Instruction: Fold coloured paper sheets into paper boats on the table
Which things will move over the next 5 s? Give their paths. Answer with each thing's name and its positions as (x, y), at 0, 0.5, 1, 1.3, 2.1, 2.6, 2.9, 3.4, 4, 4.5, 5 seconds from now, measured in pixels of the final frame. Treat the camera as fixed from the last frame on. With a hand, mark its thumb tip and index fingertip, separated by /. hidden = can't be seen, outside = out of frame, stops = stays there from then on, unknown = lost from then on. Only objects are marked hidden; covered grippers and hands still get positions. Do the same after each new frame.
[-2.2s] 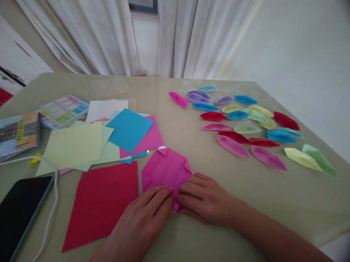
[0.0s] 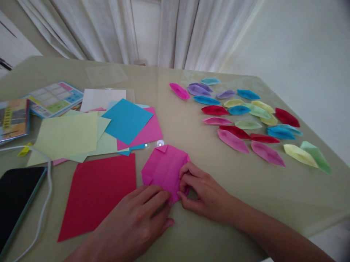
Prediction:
left hand: (171, 215)/(171, 209) (172, 214)/(174, 210) (172, 215)/(174, 210) (168, 213)/(174, 209) (172, 213)/(178, 208) (172, 215)/(175, 212) (169, 212)/(179, 207) (166, 210)/(179, 205) (168, 213)/(178, 206) (161, 201)/(166, 201) (148, 178)/(145, 160)
right hand: (182, 194)/(183, 196) (181, 194)/(183, 196) (182, 194)/(183, 196) (182, 193)/(183, 195) (183, 195)/(182, 192) (178, 207)/(187, 209) (181, 206)/(189, 211) (191, 203)/(197, 211) (183, 208)/(190, 212) (184, 209)/(192, 213) (189, 188)/(191, 191)

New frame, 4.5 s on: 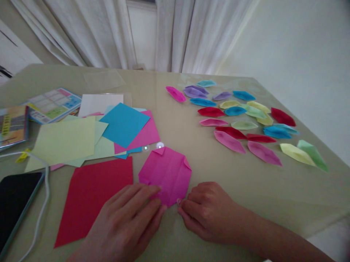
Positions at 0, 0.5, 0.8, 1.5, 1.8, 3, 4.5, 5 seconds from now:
bright pink origami paper: (165, 175) (164, 176) (162, 178) (168, 185) (171, 183) (179, 202) (176, 179) (176, 175)
left hand: (157, 204)/(162, 204) (144, 181)/(142, 163) (142, 177)/(142, 163) (155, 192)/(158, 179) (157, 193)/(157, 180) (167, 203)/(167, 210) (149, 194)/(163, 180) (140, 192)/(167, 180)
right hand: (182, 212)/(190, 216) (185, 190)/(187, 194) (193, 167)/(183, 165) (187, 171)/(187, 173) (189, 168)/(188, 170) (194, 181)/(190, 179) (191, 157)/(195, 170) (186, 167)/(187, 158)

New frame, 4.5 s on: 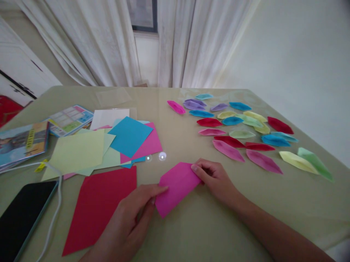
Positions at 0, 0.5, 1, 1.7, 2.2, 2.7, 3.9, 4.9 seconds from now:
bright pink origami paper: (178, 187) (178, 183) (179, 185) (173, 178) (169, 181) (171, 185) stops
left hand: (152, 202)/(165, 188) (143, 201)/(169, 189) (146, 200)/(170, 193) (167, 205)/(174, 199) (166, 204)/(172, 204) (166, 213)/(172, 210) (162, 230)/(174, 221) (156, 227)/(176, 218)
right hand: (191, 165)/(196, 179) (187, 175)/(188, 166) (177, 216)/(177, 203) (181, 206)/(176, 206) (180, 209)/(177, 204) (181, 212)/(177, 212) (174, 202)/(177, 203) (173, 200)/(178, 201)

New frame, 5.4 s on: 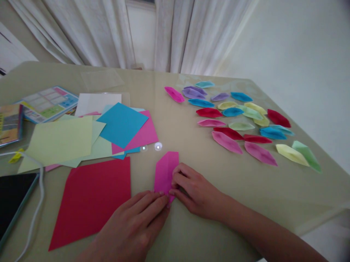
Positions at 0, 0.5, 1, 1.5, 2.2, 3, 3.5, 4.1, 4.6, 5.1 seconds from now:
bright pink origami paper: (166, 175) (167, 175) (167, 176) (167, 174) (167, 174) (163, 158) (170, 151) (170, 161) stops
left hand: (141, 221)/(172, 208) (142, 220)/(171, 206) (141, 222)/(170, 208) (143, 216)/(173, 201) (149, 211)/(173, 201) (174, 174)/(179, 169) (178, 169)/(178, 166) (170, 179)/(174, 180) (169, 177)/(171, 178) (169, 174)/(170, 175)
right hand: (171, 191)/(174, 193) (174, 192)/(177, 186) (181, 182)/(184, 181) (182, 192)/(178, 195) (180, 195)/(184, 202) (181, 173)/(179, 168) (183, 168)/(182, 167) (180, 183)/(180, 183) (185, 184)/(182, 184) (183, 190)/(179, 186)

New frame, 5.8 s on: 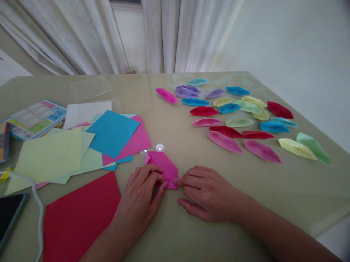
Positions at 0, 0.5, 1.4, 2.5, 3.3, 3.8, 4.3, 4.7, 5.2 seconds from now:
left hand: (164, 182)/(165, 182) (164, 182)/(164, 182) (163, 180)/(166, 177) (161, 181)/(166, 175) (162, 181)/(160, 186) (162, 180)/(161, 186) (162, 181)/(160, 186) (158, 184)/(159, 183) (151, 180)/(158, 174)
right hand: (178, 202)/(182, 198) (178, 202)/(181, 198) (177, 205)/(174, 193) (175, 199)/(173, 192) (175, 196)/(173, 192) (175, 200)/(176, 195) (176, 200)/(175, 193) (177, 202)/(177, 194) (175, 197)/(181, 197)

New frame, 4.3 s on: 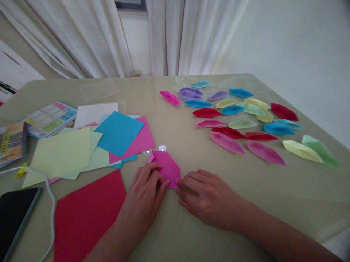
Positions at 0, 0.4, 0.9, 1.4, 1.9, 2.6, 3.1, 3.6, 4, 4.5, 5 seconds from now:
bright pink origami paper: (166, 168) (166, 169) (166, 170) (167, 172) (168, 171) (170, 170) (168, 172) (170, 180) (164, 179) (164, 173) (163, 171)
left hand: (165, 180)/(163, 185) (161, 182)/(162, 181) (155, 178)/(162, 173) (150, 180)/(157, 169) (159, 186)/(155, 177) (149, 180)/(160, 172) (152, 183)/(158, 167) (151, 183)/(152, 187) (151, 191)/(147, 192) (147, 182)/(148, 180) (148, 181)/(150, 179)
right hand: (179, 199)/(178, 193) (179, 200)/(180, 193) (178, 196)/(184, 196) (181, 185)/(180, 178) (180, 181)/(178, 161) (182, 180)/(178, 159) (188, 175)/(182, 177) (186, 181)/(188, 182) (186, 179)/(189, 179) (190, 172)/(186, 174) (189, 170)/(184, 173)

